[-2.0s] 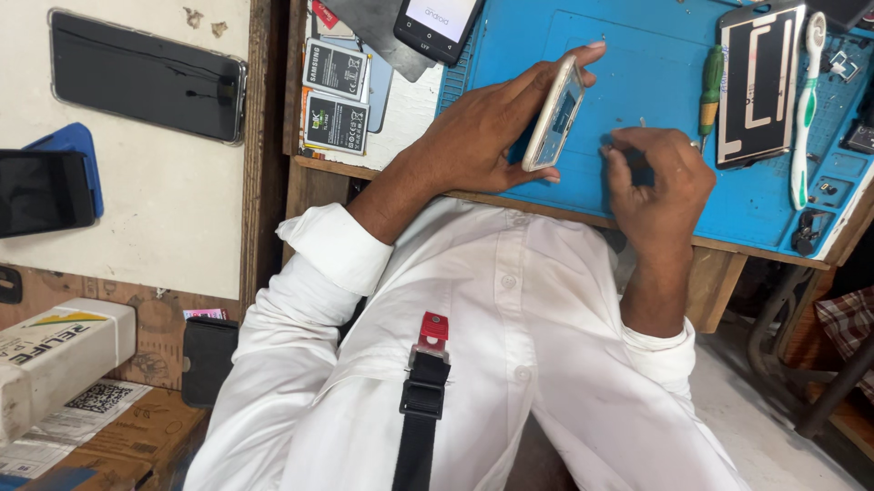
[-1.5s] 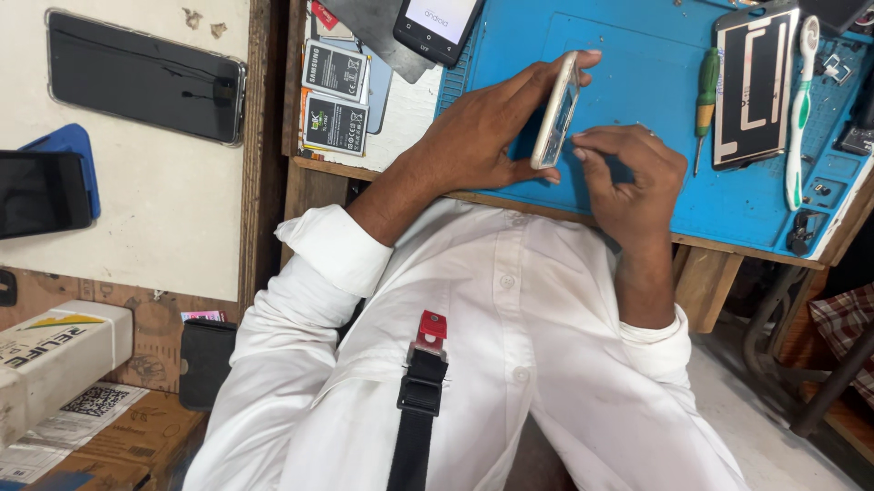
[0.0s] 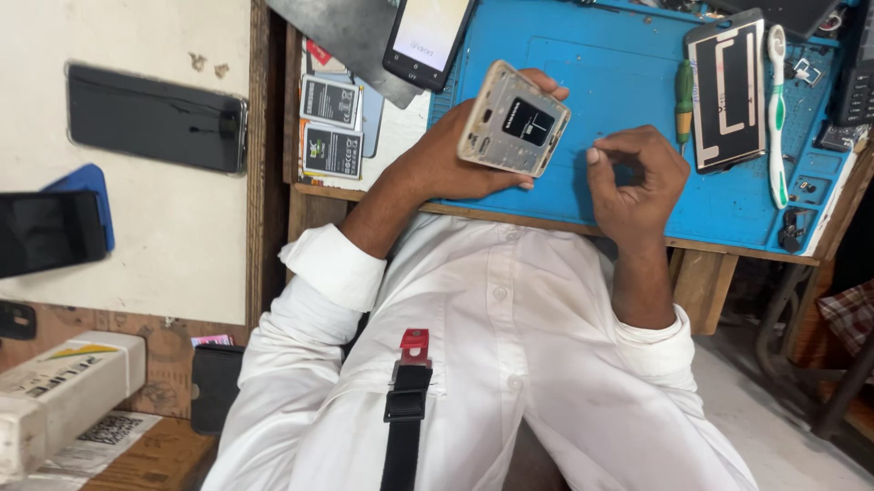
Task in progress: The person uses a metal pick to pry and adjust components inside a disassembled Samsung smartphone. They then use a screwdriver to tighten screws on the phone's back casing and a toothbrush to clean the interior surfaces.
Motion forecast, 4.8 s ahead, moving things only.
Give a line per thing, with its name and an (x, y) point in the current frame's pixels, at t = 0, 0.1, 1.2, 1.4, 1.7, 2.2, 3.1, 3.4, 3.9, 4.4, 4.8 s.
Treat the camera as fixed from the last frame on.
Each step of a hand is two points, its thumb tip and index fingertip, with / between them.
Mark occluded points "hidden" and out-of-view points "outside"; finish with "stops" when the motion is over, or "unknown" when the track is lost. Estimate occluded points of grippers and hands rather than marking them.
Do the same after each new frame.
gold and white Samsung phone chassis: (515, 120) (514, 118) (484, 105) (484, 103) (481, 104) (476, 103) (478, 102) (479, 101) (482, 117) (482, 137) (501, 121)
small thin metal pick: (590, 147) (594, 153) (587, 160) (584, 156) (582, 155) (577, 156) (578, 156) (577, 154) (580, 149) (589, 140) (577, 161)
left hand: (539, 197)/(548, 81) (535, 193)/(546, 85) (524, 169)/(507, 53) (524, 167)/(506, 44) (521, 170)/(505, 46) (517, 173)/(499, 50) (519, 167)/(501, 45) (518, 168)/(500, 45) (508, 170)/(516, 73) (506, 178)/(519, 96) (511, 202)/(519, 67)
right hand: (595, 146)/(603, 146) (602, 152)/(610, 149) (598, 163)/(590, 151) (596, 163)/(590, 148) (588, 161)/(587, 146) (585, 159)/(584, 150) (585, 159)/(586, 146) (586, 157)/(586, 147) (587, 153)/(592, 142) (595, 144)/(595, 130) (592, 154)/(575, 151)

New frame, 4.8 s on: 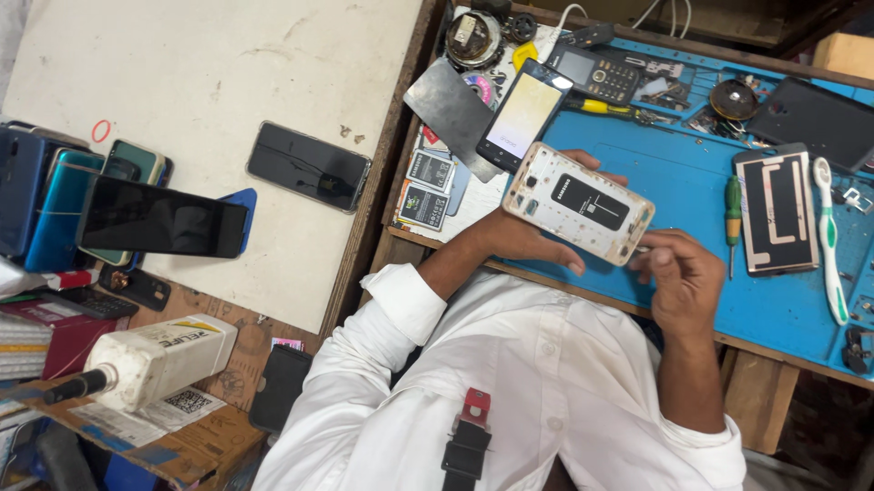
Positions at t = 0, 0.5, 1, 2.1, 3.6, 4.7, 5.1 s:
gold and white Samsung phone chassis: (578, 203) (613, 250) (606, 208) (608, 196) (607, 199) (605, 211) (607, 217)
small thin metal pick: (642, 248) (638, 237) (633, 224) (545, 228) (549, 223) (605, 190) (635, 177)
left hand: (578, 270)/(597, 165) (577, 174)/(636, 206) (572, 174)/(623, 196) (572, 172)/(617, 197) (573, 177)/(616, 192) (573, 184)/(617, 181) (573, 192)/(617, 189)
right hand: (655, 243)/(641, 241) (698, 252)/(682, 261) (643, 221)/(647, 220) (551, 230)/(558, 228) (556, 229)/(560, 225) (607, 193)/(618, 200) (631, 183)/(640, 192)

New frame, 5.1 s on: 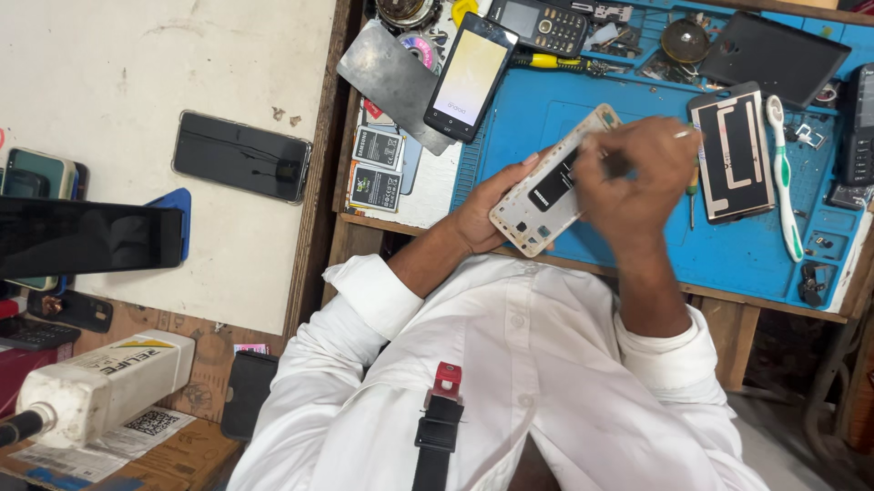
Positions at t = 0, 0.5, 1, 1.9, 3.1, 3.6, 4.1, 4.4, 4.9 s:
gold and white Samsung phone chassis: (561, 180) (566, 184) (545, 164) (529, 156) (537, 174) (546, 175) (549, 176) (550, 176) (543, 155)
small thin metal pick: (586, 136) (619, 112) (629, 140) (493, 136) (555, 117) (550, 113) (554, 117) (562, 117) (617, 159)
left hand: (525, 158)/(569, 150) (538, 158)/(587, 140) (502, 129)/(562, 112) (451, 114)/(542, 102) (463, 116)/(560, 110) (485, 113)/(562, 120) (495, 119)/(568, 120) (497, 119)/(569, 124) (469, 126)/(534, 102)
right hand: (583, 144)/(593, 152) (620, 115)/(631, 122) (641, 152)/(639, 149) (498, 140)/(505, 132) (564, 120)/(563, 115) (555, 115)/(560, 112) (556, 117)/(561, 119) (569, 122)/(574, 121) (621, 160)/(627, 159)

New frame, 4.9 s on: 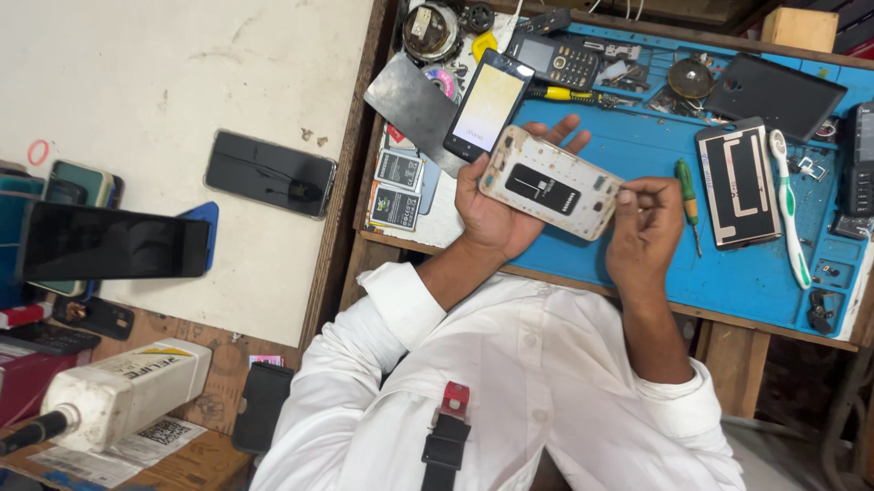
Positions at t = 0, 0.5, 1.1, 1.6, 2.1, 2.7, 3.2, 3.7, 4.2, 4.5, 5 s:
gold and white Samsung phone chassis: (550, 183) (589, 217) (575, 187) (576, 188) (577, 185) (580, 193) (577, 201) (578, 208) (579, 205) (576, 202) (556, 208)
small thin metal pick: (620, 188) (573, 199) (512, 214) (511, 217) (513, 215) (550, 192) (566, 190) (617, 163) (656, 178) (650, 177) (642, 175)
left hand: (482, 155)/(543, 134) (557, 186)/(618, 191) (537, 172)/(579, 183) (539, 169)/(576, 185) (537, 169)/(578, 189) (544, 176)/(585, 181) (546, 178)/(581, 183) (549, 189)/(597, 173) (520, 159)/(596, 150) (507, 153)/(591, 144) (508, 151)/(586, 159)
right hand: (624, 189)/(630, 188) (666, 171)/(670, 170) (519, 220)/(522, 214) (523, 223)/(522, 216) (525, 221)/(526, 215) (556, 196)/(563, 195) (579, 193)/(587, 192) (619, 173)/(628, 170) (660, 183)/(662, 185) (653, 182)/(655, 186) (647, 182)/(649, 180)

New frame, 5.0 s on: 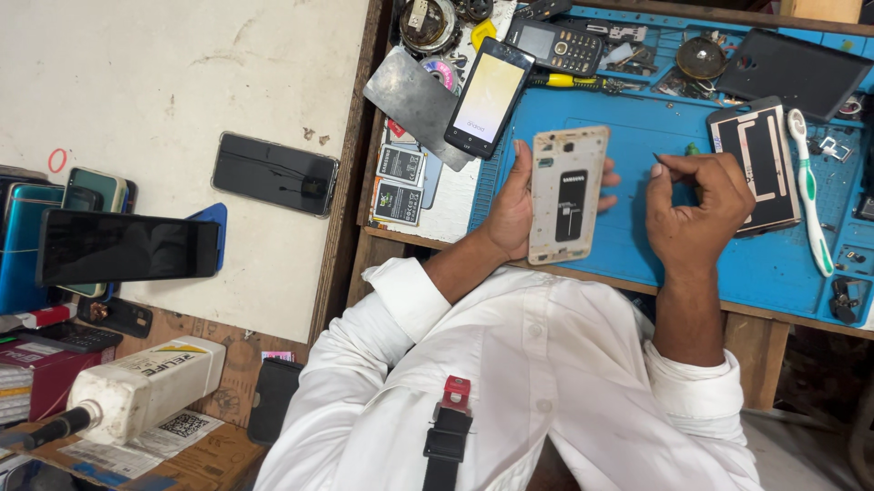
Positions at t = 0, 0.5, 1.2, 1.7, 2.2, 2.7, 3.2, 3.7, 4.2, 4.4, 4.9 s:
gold and white Samsung phone chassis: (567, 195) (572, 189) (571, 191) (560, 189) (562, 189) (606, 230) (602, 187) (597, 185) (590, 181) stops
small thin metal pick: (657, 158) (544, 148) (540, 151) (624, 131) (613, 183) (650, 183) (538, 201) (554, 180) (682, 166) (680, 175) (669, 175)
left hand: (516, 137)/(598, 143) (514, 140)/(581, 137) (520, 139)/(582, 140) (489, 134)/(576, 125) (496, 146)/(560, 115) (576, 178)/(633, 196) (553, 164)/(600, 177) (551, 164)/(598, 174) (530, 154)/(596, 154) (528, 153)/(597, 154) (529, 161)/(592, 151)
right hand: (663, 165)/(664, 163) (550, 154)/(557, 148) (544, 157)/(551, 158) (627, 138)/(630, 141) (623, 181)/(621, 183) (656, 172)/(661, 178) (547, 207)/(549, 199) (560, 188)/(570, 186) (686, 169)/(692, 173) (686, 179)/(689, 178) (677, 179)/(677, 178)

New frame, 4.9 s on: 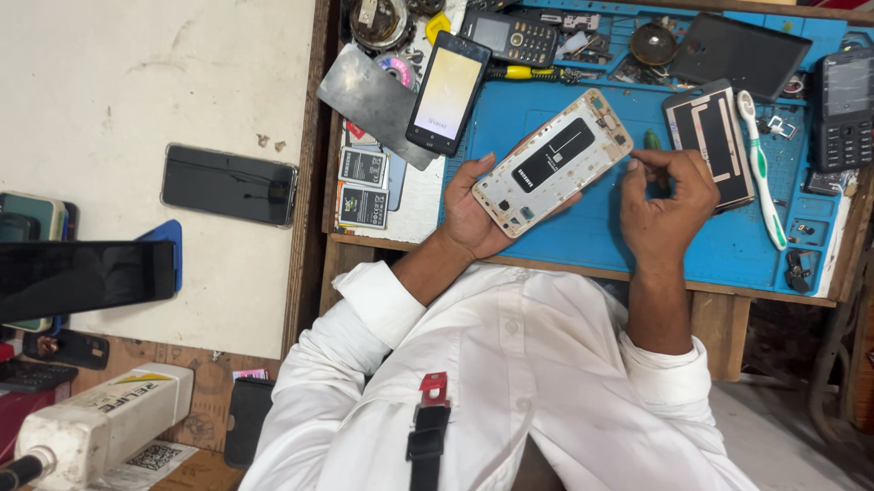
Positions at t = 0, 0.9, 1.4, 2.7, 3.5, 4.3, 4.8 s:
gold and white Samsung phone chassis: (553, 164) (555, 169) (549, 164) (533, 170) (564, 199) stops
small thin metal pick: (630, 157) (628, 159) (611, 162) hidden hidden (614, 160) (613, 160)
left hand: (490, 154)/(552, 138) (485, 189)/(553, 122) (487, 188)/(552, 113) (542, 173)/(539, 128) (573, 242)/(581, 163) (577, 244)/(576, 157) (575, 242)/(575, 160)
right hand: (638, 160)/(637, 159) (634, 168)/(636, 154) (617, 169)/(618, 162) (589, 177)/(584, 165) (631, 166)/(618, 161) (648, 157)/(616, 167) (647, 160)/(616, 168)

